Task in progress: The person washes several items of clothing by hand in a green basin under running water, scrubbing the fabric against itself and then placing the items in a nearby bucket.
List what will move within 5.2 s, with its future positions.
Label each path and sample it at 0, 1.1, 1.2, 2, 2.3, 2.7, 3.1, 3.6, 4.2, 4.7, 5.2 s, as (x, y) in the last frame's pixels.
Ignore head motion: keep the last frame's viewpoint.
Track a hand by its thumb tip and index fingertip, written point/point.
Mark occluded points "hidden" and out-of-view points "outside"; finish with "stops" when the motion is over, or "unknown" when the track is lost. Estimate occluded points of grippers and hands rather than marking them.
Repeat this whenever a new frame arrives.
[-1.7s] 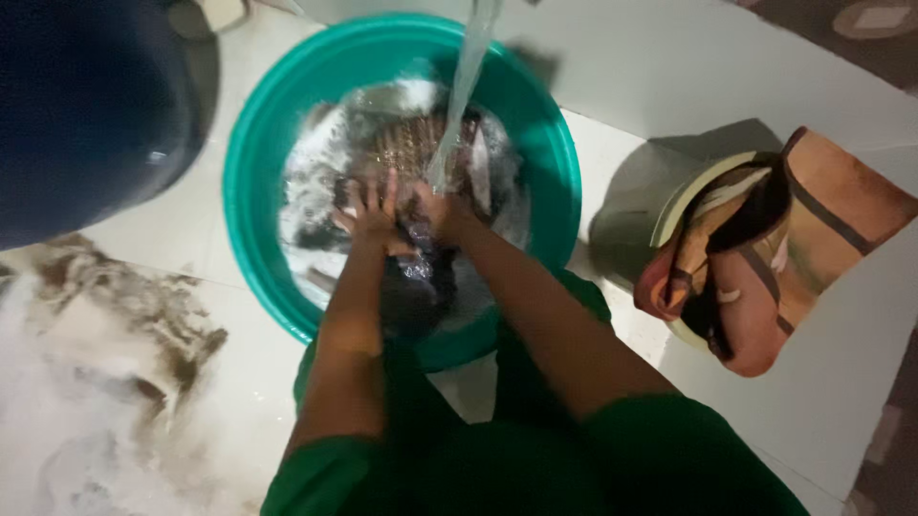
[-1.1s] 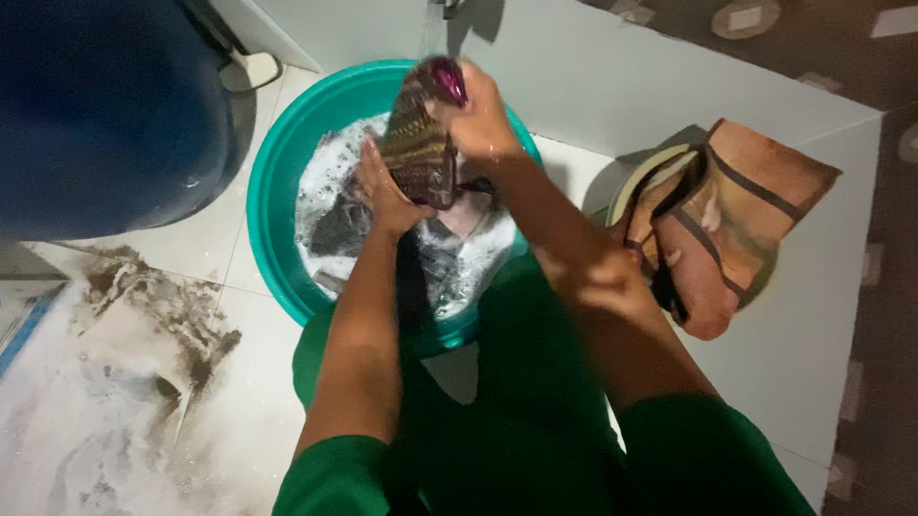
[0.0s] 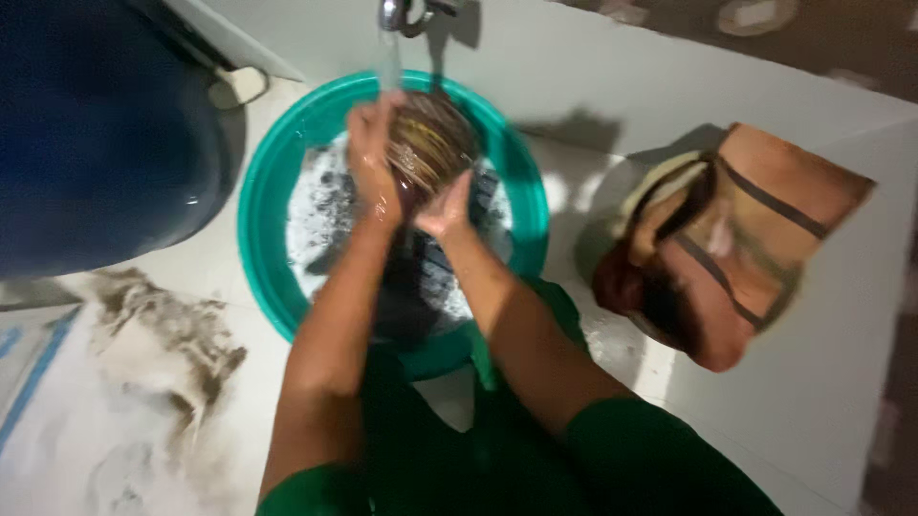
brown patterned knit cloth: (427, 143) (426, 181) (430, 177) (803, 197) (771, 223) (748, 254) stops
blue-gray striped cloth: (438, 265) (438, 265) (438, 265) (438, 265) (438, 265) (457, 212) (444, 232) (442, 213) (397, 232) (385, 179) (382, 210)
left hand: (383, 111)/(391, 113) (388, 174)/(405, 170) (397, 175)/(411, 171) (659, 197)/(663, 184) (624, 233)/(618, 190) (433, 204)/(423, 188) (398, 274)/(385, 228) (380, 256)/(393, 216) (378, 250)/(357, 204) (425, 184)/(417, 154) (387, 240)/(360, 212)
right hand: (472, 155)/(415, 152) (499, 149)/(462, 137) (501, 146)/(465, 138) (828, 197)/(891, 219) (766, 220)/(822, 236) (419, 195)/(419, 176) (397, 259)/(410, 229) (400, 249)/(417, 214) (434, 235)/(436, 221) (453, 128)/(458, 124) (419, 251)/(411, 199)

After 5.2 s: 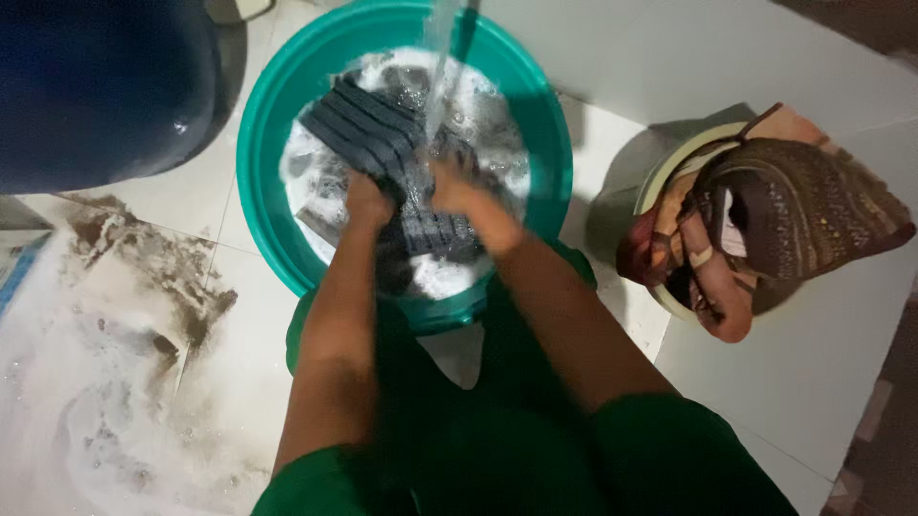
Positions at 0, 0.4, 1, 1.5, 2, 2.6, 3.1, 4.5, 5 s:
blue-gray striped cloth: (387, 151) (408, 153) (393, 145) (398, 157) (420, 150) (418, 124) (412, 112) (408, 177) (430, 154)
left hand: (387, 193)/(362, 160) (423, 243)/(395, 214) (406, 215)/(392, 206) (434, 209)/(412, 192) (425, 82)/(418, 36) (427, 43)/(422, 22) (422, 20)/(419, 5) (443, 237)/(424, 167) (424, 226)/(420, 173)
right hand: (421, 203)/(416, 149) (428, 255)/(418, 200) (440, 229)/(441, 192) (436, 235)/(434, 205) (442, 120)/(443, 99) (430, 97)/(433, 82) (417, 95)/(425, 26) (453, 209)/(458, 169) (471, 208)/(468, 186)

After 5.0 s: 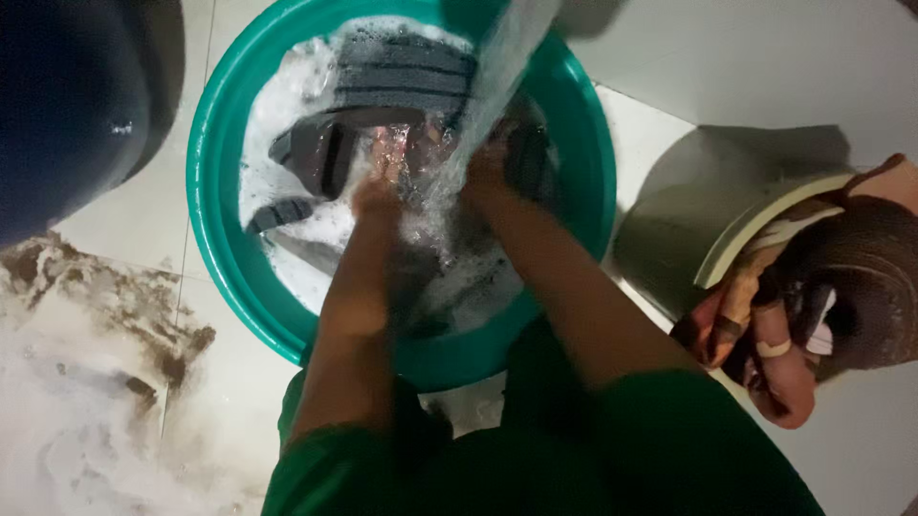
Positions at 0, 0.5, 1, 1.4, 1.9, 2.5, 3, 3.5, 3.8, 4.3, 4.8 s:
blue-gray striped cloth: (402, 122) (375, 127) (498, 114) (514, 2) outside (399, 13) (347, 72) (411, 24) (460, 3) (610, 44) (703, 70)
left hand: (405, 210)/(392, 145) (407, 253)/(386, 199) (445, 106)/(275, 22) (464, 86)/(337, 56) outside (368, 48)/outside (342, 108)/(328, 60) (423, 127)/outside (462, 118)/outside (336, 10)/outside outside
right hand: (456, 180)/(450, 153) (474, 153)/(463, 144) (536, 24)/(526, 16) outside (529, 116)/(531, 96) (400, 94)/(408, 27) (381, 71)/(389, 24) (425, 63)/(433, 21) (460, 69)/(462, 8) (596, 103)/(592, 67) (776, 172)/(745, 127)

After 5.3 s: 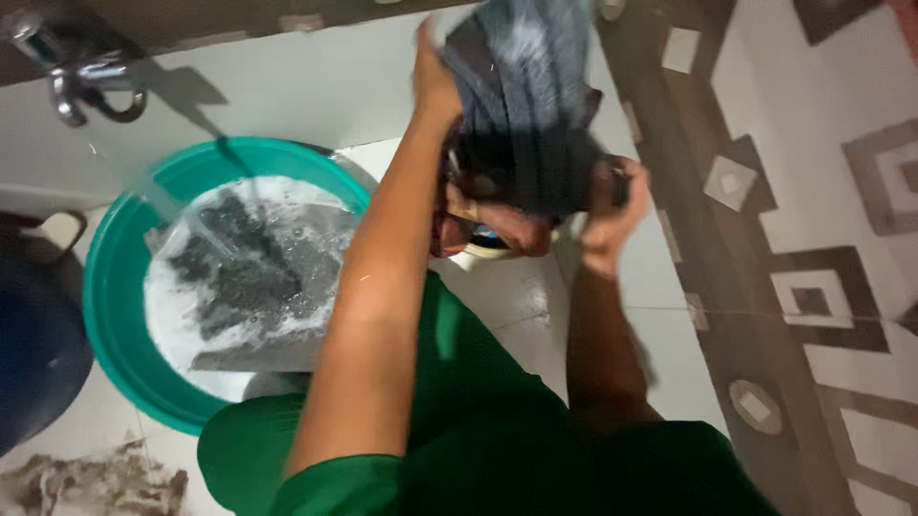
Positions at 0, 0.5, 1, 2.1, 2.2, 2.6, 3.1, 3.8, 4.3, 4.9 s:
blue-gray striped cloth: (524, 100) (512, 109) (495, 122) stops
mauve cloth with orange print and gray backing: hidden hidden hidden (252, 231) (244, 227) (214, 206) (220, 198) (212, 218) (265, 248) (244, 258)
left hand: (472, 60)/(423, 10) (520, 186)/(530, 128) (404, 132)/(407, 90) (275, 282)/(274, 285) (267, 266)/(265, 271) (151, 221)/(144, 192) (289, 222)/(254, 189) (201, 250)/(139, 239) (306, 300)/(298, 297) (212, 265)/(220, 269)
right hand: (604, 168)/(611, 161) (518, 191)/(524, 168) (418, 152)/(418, 127) (303, 255)/(290, 234) (276, 242)/(261, 212) (254, 194)/(233, 189) (265, 192)/(232, 193) (263, 206)/(267, 165) (320, 260)/(311, 238) (289, 267)/(300, 247)

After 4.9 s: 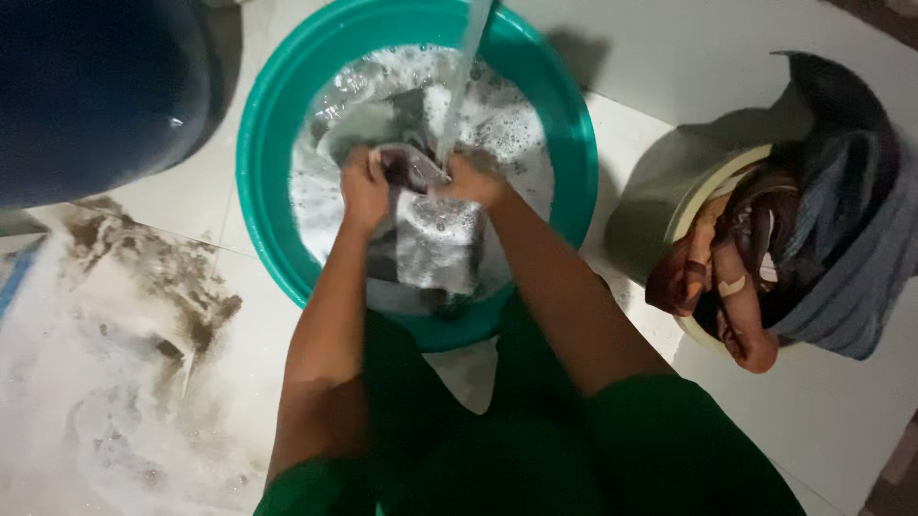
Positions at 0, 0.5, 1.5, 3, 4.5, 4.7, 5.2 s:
mauve cloth with orange print and gray backing: (402, 161) (412, 120) (400, 155) (452, 147) (406, 129) (429, 125) (400, 138)
left hand: (374, 153)/(376, 159) (316, 46)/(310, 66) (428, 244)/(420, 204) (522, 261)/(461, 226) (311, 113)/(332, 103) (409, 164)/(425, 150) (351, 76)/(353, 58)
right hand: (436, 194)/(451, 177) (505, 57)/(502, 54) (463, 203)/(466, 159) (447, 134)/(453, 82) (495, 95)/(461, 86) (492, 97)/(446, 84) (486, 197)/(464, 150)

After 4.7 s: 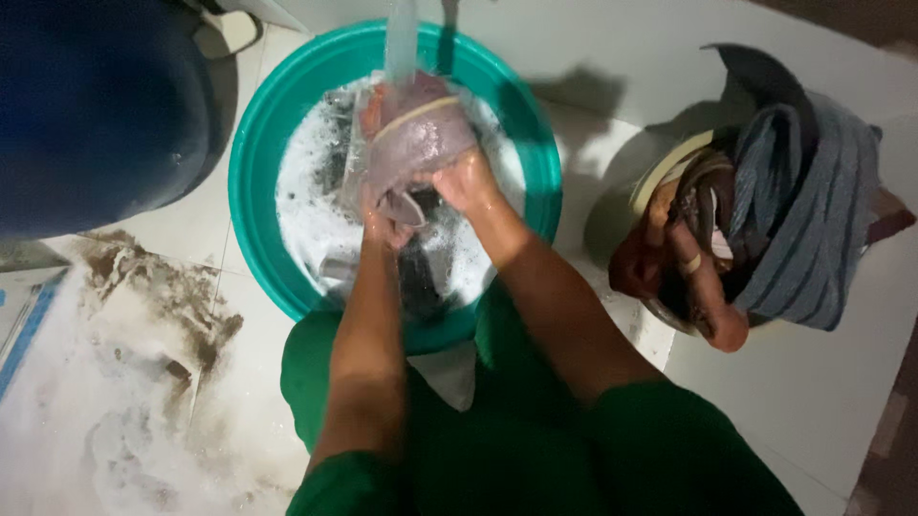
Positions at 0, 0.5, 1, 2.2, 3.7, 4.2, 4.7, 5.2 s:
mauve cloth with orange print and gray backing: (412, 143) (388, 155) (402, 165) (681, 156) (750, 214) stops
plain gray cloth: hidden (408, 256) (408, 256) hidden (412, 179) (402, 168) (407, 193) (354, 175)
left hand: (395, 175)/(410, 164) (340, 103)/(342, 90) (316, 152)/(330, 146) (659, 31)/outside (379, 270)/(375, 270) (406, 268)/(404, 265) (398, 166)/(394, 160) (320, 145)/(291, 107)
right hand: (460, 114)/(421, 107) (465, 202)/(446, 165) (467, 143)/(458, 125) (658, 211)/(691, 199) (408, 274)/(420, 252) (416, 251)/(431, 228) (449, 170)/(441, 121) (469, 115)/(453, 103)

